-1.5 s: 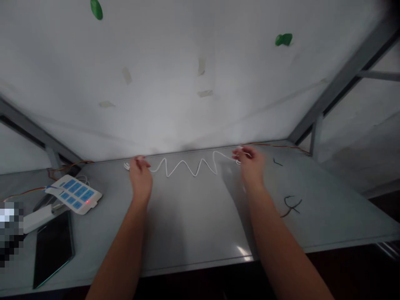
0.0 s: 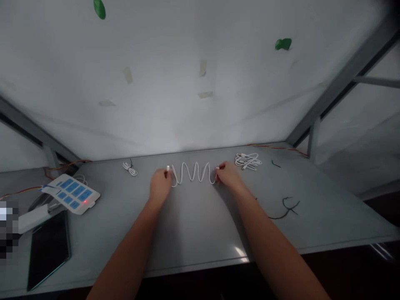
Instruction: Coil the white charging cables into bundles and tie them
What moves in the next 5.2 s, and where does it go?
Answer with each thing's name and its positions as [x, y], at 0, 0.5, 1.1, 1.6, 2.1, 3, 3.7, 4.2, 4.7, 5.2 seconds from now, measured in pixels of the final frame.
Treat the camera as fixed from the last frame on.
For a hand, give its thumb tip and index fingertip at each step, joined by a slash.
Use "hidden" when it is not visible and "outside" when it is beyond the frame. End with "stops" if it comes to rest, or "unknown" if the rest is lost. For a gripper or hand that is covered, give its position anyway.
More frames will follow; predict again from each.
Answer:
white charging cable: [194, 172] [192, 180] [193, 175] [193, 174] [189, 171] [187, 171] [188, 173] [189, 174] [190, 176] [187, 177]
black twist tie: [256, 208] [256, 208] [256, 208] [234, 196] [218, 188] [186, 179] [186, 176] [186, 173] [189, 176] [186, 174]
left hand: [169, 171]/[170, 176] [188, 171]/[192, 174] [189, 168]/[190, 167] [187, 169]/[190, 176] [183, 167]/[187, 174] [187, 171]/[187, 177] [187, 179]/[193, 181] [193, 175]/[191, 173] [192, 176]/[191, 172] [189, 174]/[190, 174]
right hand: [216, 172]/[215, 169] [195, 175]/[194, 173] [196, 162]/[196, 170] [237, 192]/[241, 189] [217, 191]/[219, 189] [193, 181]/[188, 184] [196, 179]/[188, 182] [193, 172]/[195, 173] [192, 173]/[197, 175] [193, 176]/[190, 176]

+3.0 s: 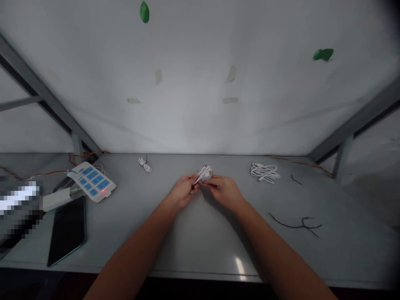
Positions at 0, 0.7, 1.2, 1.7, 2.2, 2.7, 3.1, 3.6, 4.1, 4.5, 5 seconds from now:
white charging cable: [202, 175] [204, 177] [205, 178] [206, 180] [203, 181] [207, 179] [205, 176] [206, 179] [211, 181] [209, 182] [207, 180]
left hand: [202, 175]/[201, 181] [201, 183]/[206, 185] [208, 179]/[206, 177] [208, 180]/[207, 176] [205, 178]/[205, 177] [208, 185]/[211, 180] [201, 176]/[209, 189] [210, 182]/[207, 187] [207, 188]/[217, 182] [209, 186]/[212, 183] [197, 183]/[195, 173]
right hand: [207, 185]/[201, 187] [210, 183]/[202, 186] [208, 176]/[210, 178] [209, 178]/[212, 180] [208, 180]/[205, 180] [208, 182]/[209, 185] [211, 178]/[210, 179] [211, 180]/[209, 182] [211, 180]/[212, 184] [211, 182]/[211, 185] [222, 182]/[221, 173]

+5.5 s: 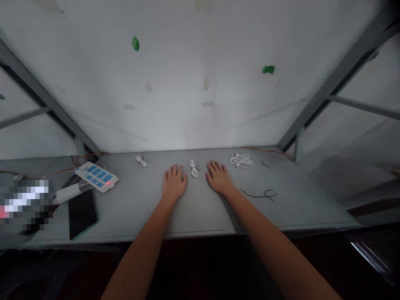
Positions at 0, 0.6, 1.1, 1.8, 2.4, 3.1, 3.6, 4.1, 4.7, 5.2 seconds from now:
white charging cable: [194, 169] [194, 169] [194, 169] [194, 166] [150, 174] stops
white charging cable: [240, 162] [240, 162] [240, 162] [239, 162] [203, 165] [194, 172] [187, 174] [187, 172] [200, 171] [203, 177]
black twist tie: [196, 167] [196, 167] [196, 167] [196, 168] [169, 168] [137, 168] stops
left hand: [185, 176]/[182, 167] [185, 175]/[182, 167] [185, 175]/[182, 167] [192, 182]/[198, 173] [175, 176]/[167, 166] [188, 177]/[185, 175] [182, 177]/[182, 175] [183, 175]/[183, 173] [170, 174]/[176, 172] unknown
right hand: [207, 173]/[208, 164] [207, 173]/[208, 164] [207, 173]/[208, 164] [220, 168]/[229, 161] [215, 170]/[216, 158] [208, 174]/[204, 167] [190, 180]/[189, 170] unknown

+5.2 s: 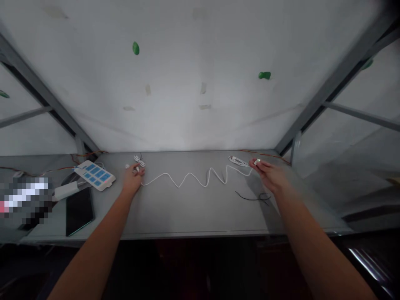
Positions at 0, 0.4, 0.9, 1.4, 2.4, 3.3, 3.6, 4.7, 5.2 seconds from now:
white charging cable: [199, 178] [194, 179] [189, 176] [190, 177] [190, 176] [194, 179] stops
right hand: [254, 161]/[258, 162] [251, 159]/[253, 161] [196, 166]/[195, 165] [192, 167]/[191, 166] [196, 162]/[196, 162] [188, 175]/[190, 174] [191, 162]/[188, 171] [195, 167]/[193, 173] [199, 167]/[199, 174]

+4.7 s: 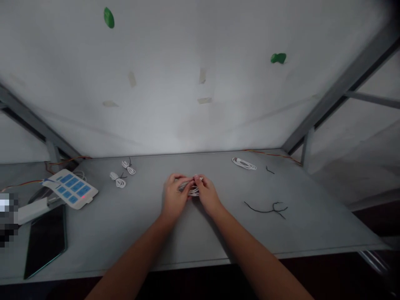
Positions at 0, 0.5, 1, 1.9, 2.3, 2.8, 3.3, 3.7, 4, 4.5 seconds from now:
white charging cable: [193, 189] [196, 188] [195, 187] [193, 182] [190, 179] [191, 182] [188, 179] [184, 173] stops
black twist tie: [265, 212] [265, 212] [265, 212] [265, 212] [265, 212] [254, 200] [243, 188] [234, 179] [210, 161] [193, 171]
left hand: [190, 181]/[192, 179] [188, 180]/[191, 186] [188, 179]/[189, 187] [184, 176]/[187, 183] [182, 173]/[185, 180] [185, 178]/[189, 180] [183, 176]/[186, 178] [177, 170]/[181, 174] stops

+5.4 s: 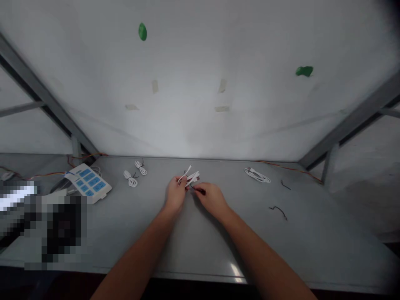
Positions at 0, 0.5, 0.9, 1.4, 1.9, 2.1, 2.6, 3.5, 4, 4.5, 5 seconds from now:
white charging cable: [190, 178] [198, 188] [200, 188] [197, 186] [199, 184] [200, 184] [198, 189] [196, 190] [201, 180] [199, 182] [199, 187]
black twist tie: [194, 188] [195, 179] [200, 182] [201, 185] [203, 183] [204, 183] [202, 186] [199, 185] [202, 179] [201, 182] [203, 185]
left hand: [187, 175]/[186, 179] [196, 183]/[198, 184] [198, 185]/[200, 184] [202, 184]/[200, 183] [204, 186]/[201, 180] [203, 187]/[200, 180] [202, 187]/[199, 181] [201, 184]/[202, 181] [195, 190]/[201, 194] [199, 184]/[197, 175] [198, 189]/[198, 187]
right hand: [196, 192]/[191, 193] [200, 187]/[198, 190] [201, 188]/[199, 190] [203, 183]/[201, 185] [204, 181]/[202, 182] [207, 182]/[204, 184] [202, 184]/[204, 187] [202, 186]/[199, 188] [204, 181]/[204, 184] [203, 183]/[201, 186] [202, 186]/[200, 186]

